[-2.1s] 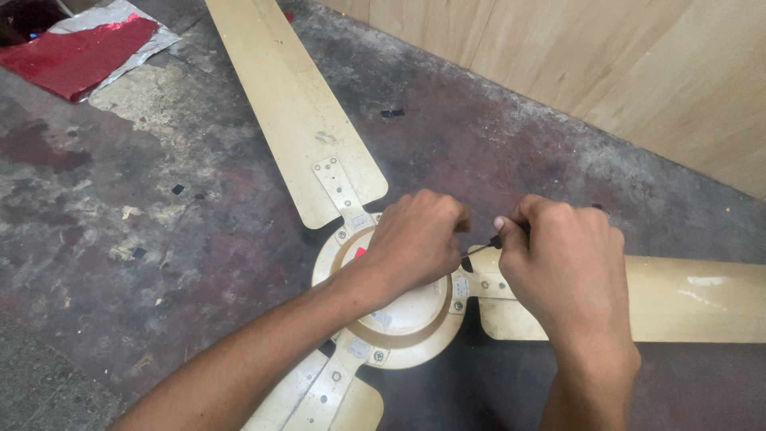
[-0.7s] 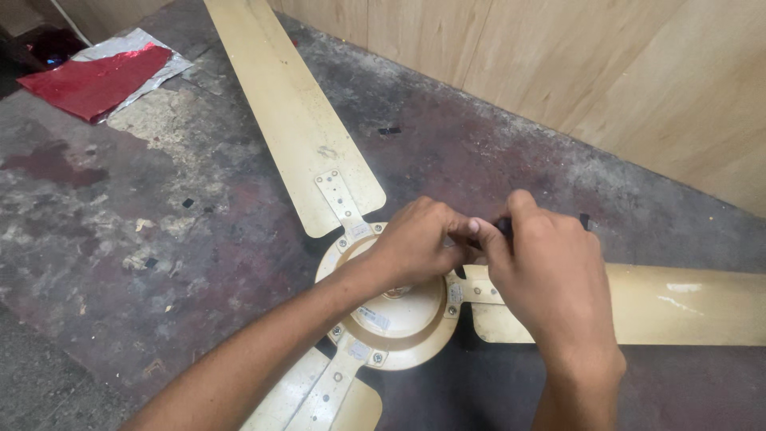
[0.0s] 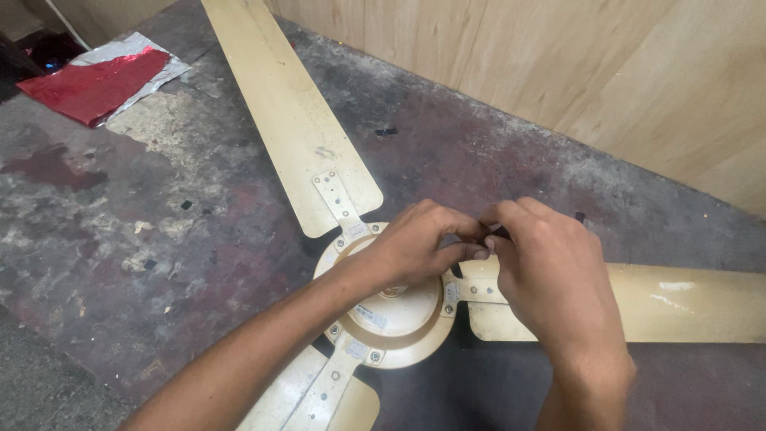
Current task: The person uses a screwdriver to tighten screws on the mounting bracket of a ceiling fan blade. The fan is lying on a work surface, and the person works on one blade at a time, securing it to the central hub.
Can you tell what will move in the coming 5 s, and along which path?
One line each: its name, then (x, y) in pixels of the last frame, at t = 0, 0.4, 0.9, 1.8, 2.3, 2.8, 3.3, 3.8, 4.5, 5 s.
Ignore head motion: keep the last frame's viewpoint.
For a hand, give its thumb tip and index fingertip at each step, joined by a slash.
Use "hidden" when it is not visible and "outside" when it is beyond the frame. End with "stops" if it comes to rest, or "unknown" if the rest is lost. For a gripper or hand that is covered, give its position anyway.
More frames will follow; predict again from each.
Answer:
right hand: (493, 236)/(487, 223) (495, 222)/(511, 229) (498, 236)/(502, 222) (495, 231)/(512, 230) (509, 240)/(508, 232) (500, 225)/(517, 225) (497, 233)/(496, 211) (514, 224)/(526, 226) (494, 220)/(515, 223) (512, 236)/(495, 219)

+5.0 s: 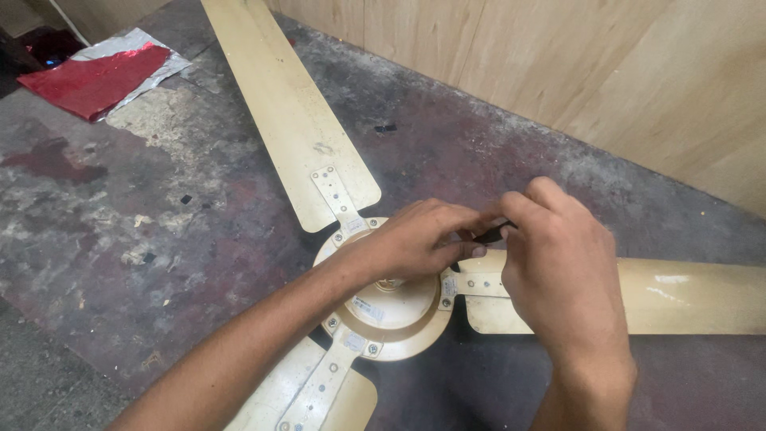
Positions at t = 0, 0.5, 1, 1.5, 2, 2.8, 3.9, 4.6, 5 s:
left hand: (481, 253)/(489, 237) (482, 258)/(488, 236) (475, 249)/(480, 237) (476, 249)/(478, 236) (483, 244)/(487, 233) (482, 254)/(476, 238) (479, 252)/(458, 237) (479, 253)/(465, 237) (477, 246)/(482, 232)
right hand: (511, 230)/(494, 214) (487, 221)/(502, 221) (508, 228)/(494, 205) (494, 216)/(509, 215) (500, 220)/(488, 195) (490, 218)/(507, 221) (490, 224)/(495, 210) (488, 218)/(506, 225) (515, 227)/(487, 210)

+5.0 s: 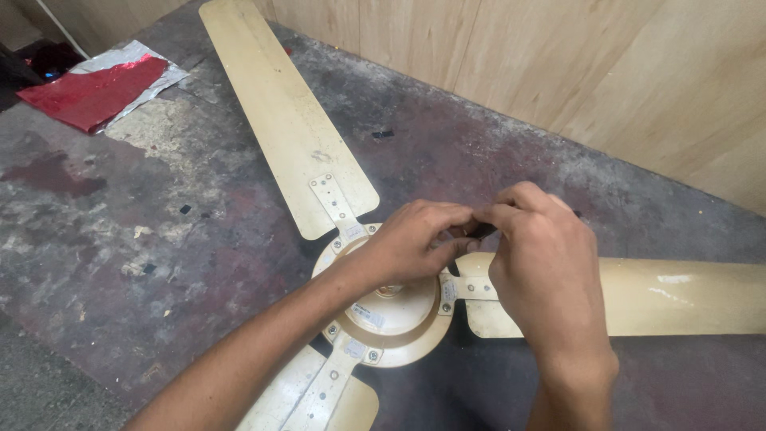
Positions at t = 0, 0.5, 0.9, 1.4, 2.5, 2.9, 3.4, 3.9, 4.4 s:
black-handled screwdriver: (481, 230) (480, 230) (481, 227) (479, 236) (481, 238) (484, 233) (499, 249) (488, 251) (476, 253)
left hand: (472, 247)/(477, 233) (479, 250)/(473, 232) (475, 246)/(482, 235) (480, 259)/(472, 236) (481, 259)/(474, 239) (476, 249)/(479, 235) (492, 258)/(484, 243) (486, 244)/(482, 244) (479, 268)/(483, 249)
right hand: (508, 227)/(480, 211) (487, 211)/(505, 217) (505, 223)/(487, 200) (483, 217)/(501, 221) (494, 221)/(500, 218) (502, 216)/(502, 208) (527, 244)/(517, 243) unknown

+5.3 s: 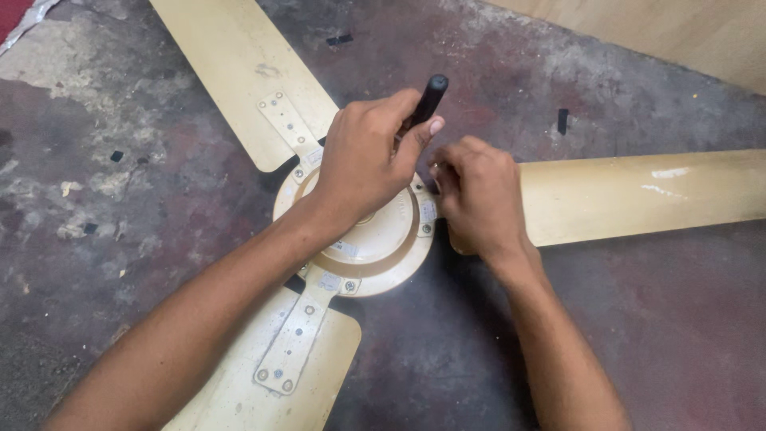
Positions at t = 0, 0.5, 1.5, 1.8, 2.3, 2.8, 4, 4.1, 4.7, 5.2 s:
black-handled screwdriver: (421, 110) (422, 113) (458, 130) (533, 130) (481, 168) (474, 174) (478, 183) (472, 185) (459, 183) (469, 171)
small silver screw: (434, 169) (497, 144) (487, 146) stops
left hand: (439, 119)/(411, 131) (437, 120)/(409, 137) (443, 146)/(436, 135) (428, 153)/(442, 142) (417, 155)/(436, 149) (422, 155)/(434, 154) (426, 156)/(432, 152) (429, 156)/(438, 151) (445, 151)/(462, 146) (452, 195)/(455, 185)
right hand: (439, 167)/(437, 159) (512, 138)/(500, 130) (444, 126)/(469, 125) (538, 107)/(553, 128) (479, 151)/(505, 158) (471, 160)/(497, 166) (485, 172)/(490, 168) (478, 174)/(485, 169) (445, 190)/(465, 176) (456, 167)/(496, 166)

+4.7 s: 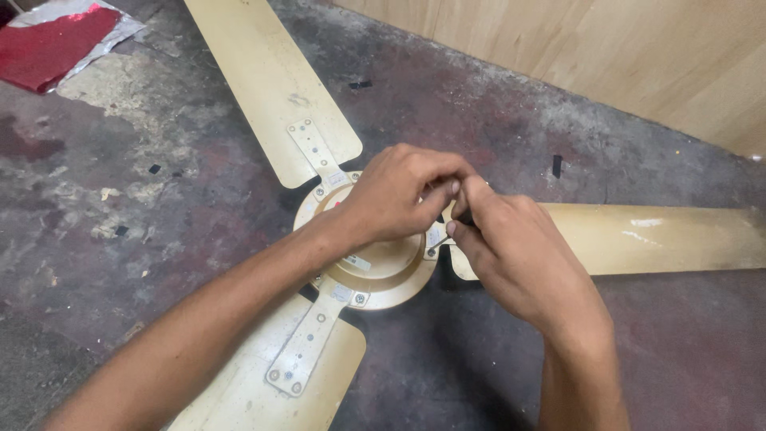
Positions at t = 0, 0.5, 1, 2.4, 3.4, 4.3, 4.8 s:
black-handled screwdriver: (463, 218) (472, 208) (463, 223) (479, 223) stops
left hand: (452, 190)/(467, 186) (456, 229)/(460, 220) (459, 231)/(454, 231) (439, 240)/(457, 232) (437, 237)/(457, 229) stops
right hand: (451, 223)/(469, 212) (461, 204)/(496, 205) (466, 195)/(506, 228) (493, 184)/(522, 213) stops

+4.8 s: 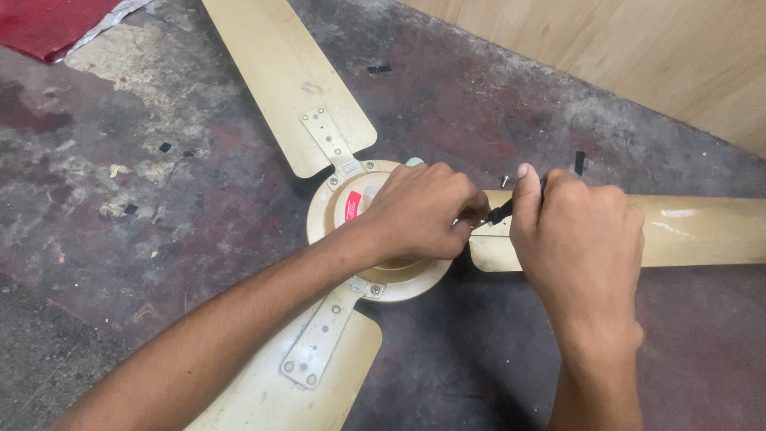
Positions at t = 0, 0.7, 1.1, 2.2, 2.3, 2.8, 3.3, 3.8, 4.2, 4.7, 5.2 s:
black-handled screwdriver: (500, 213) (501, 212) (500, 212) (500, 213) (500, 214) (488, 208) (492, 207) (485, 223) (494, 221) (498, 205) (494, 202)
left hand: (457, 221)/(476, 220) (454, 223)/(472, 222) (454, 223)/(472, 223) (452, 223)/(472, 221) (453, 223)/(473, 222) (494, 220)/(499, 209) (494, 221)/(486, 212) (493, 242)/(488, 220) (492, 242)/(498, 225) (503, 233)/(477, 211) (491, 223)/(492, 212)
right hand: (522, 169)/(543, 208) (523, 169)/(542, 207) (522, 169)/(542, 207) (523, 170)/(542, 207) (523, 172)/(544, 209) (501, 177)/(531, 213) (499, 193)/(527, 210) (507, 225)/(507, 210) (527, 233)/(509, 212) (504, 192)/(532, 198) (527, 203)/(503, 193)

